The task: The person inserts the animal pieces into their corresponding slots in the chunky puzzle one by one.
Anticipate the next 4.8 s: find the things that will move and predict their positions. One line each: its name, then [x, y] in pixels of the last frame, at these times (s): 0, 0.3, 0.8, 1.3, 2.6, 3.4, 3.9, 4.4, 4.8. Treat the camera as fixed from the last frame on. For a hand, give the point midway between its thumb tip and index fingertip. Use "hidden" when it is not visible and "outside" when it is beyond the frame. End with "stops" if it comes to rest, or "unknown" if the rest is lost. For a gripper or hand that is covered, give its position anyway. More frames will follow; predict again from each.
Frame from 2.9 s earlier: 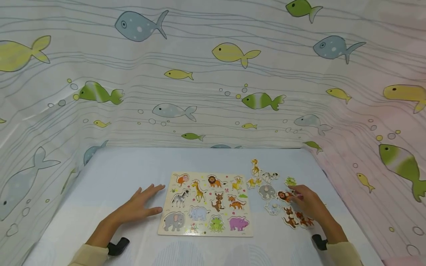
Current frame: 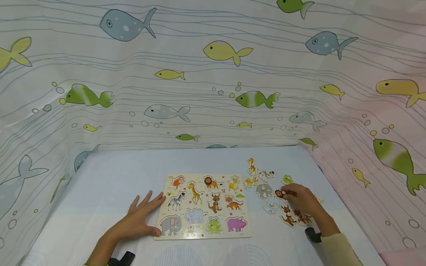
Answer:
lion puzzle piece: [282, 194] [282, 195] [282, 195] [282, 193] [275, 188] [260, 183] [252, 183] [243, 181] [235, 180]
right hand: [280, 194] [280, 194] [280, 194] [281, 192] [273, 188] [257, 184] [249, 183] [239, 181] [231, 181]

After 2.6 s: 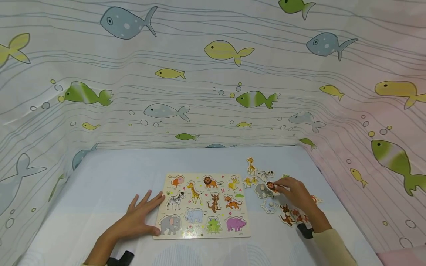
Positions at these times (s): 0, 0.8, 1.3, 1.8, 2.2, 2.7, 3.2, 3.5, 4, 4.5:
lion puzzle piece: [274, 188] [259, 183] [252, 182] [243, 181] [234, 180] [225, 181] [218, 179] [215, 178] stops
right hand: [272, 188] [256, 183] [249, 183] [239, 181] [231, 180] [222, 181] [214, 179] [210, 178] [208, 178] [207, 180]

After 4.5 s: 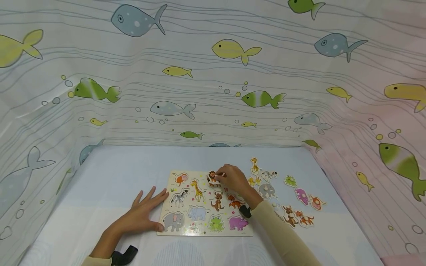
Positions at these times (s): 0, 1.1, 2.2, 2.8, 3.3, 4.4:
right hand: [210, 178] [210, 180] [209, 183] [209, 182] [209, 182] [220, 182]

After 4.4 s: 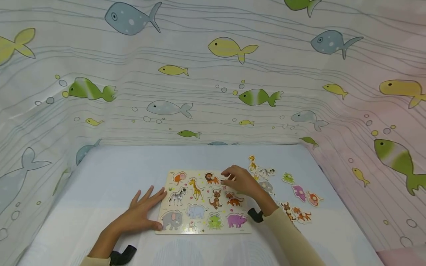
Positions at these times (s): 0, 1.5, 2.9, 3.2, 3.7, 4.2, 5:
right hand: [218, 180] [287, 199] [306, 209] [304, 212] [298, 215] stops

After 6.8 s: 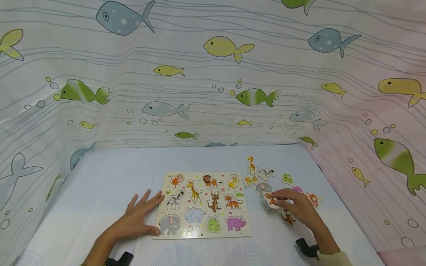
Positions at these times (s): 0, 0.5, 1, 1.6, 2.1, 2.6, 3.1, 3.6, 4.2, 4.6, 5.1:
orange tiger puzzle piece: [273, 200] [261, 196] [248, 193] [238, 195] [234, 197] stops
right hand: [270, 200] [259, 197] [245, 195] [235, 196] [231, 198] [229, 200] [228, 201] stops

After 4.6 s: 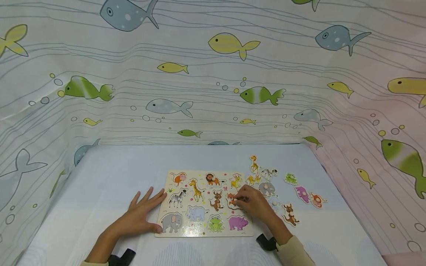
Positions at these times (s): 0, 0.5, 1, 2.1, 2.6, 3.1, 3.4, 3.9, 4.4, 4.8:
right hand: [230, 203] [230, 203] [230, 203] [229, 203] [230, 199] [244, 192] [259, 192] [283, 198] [294, 203] [294, 207]

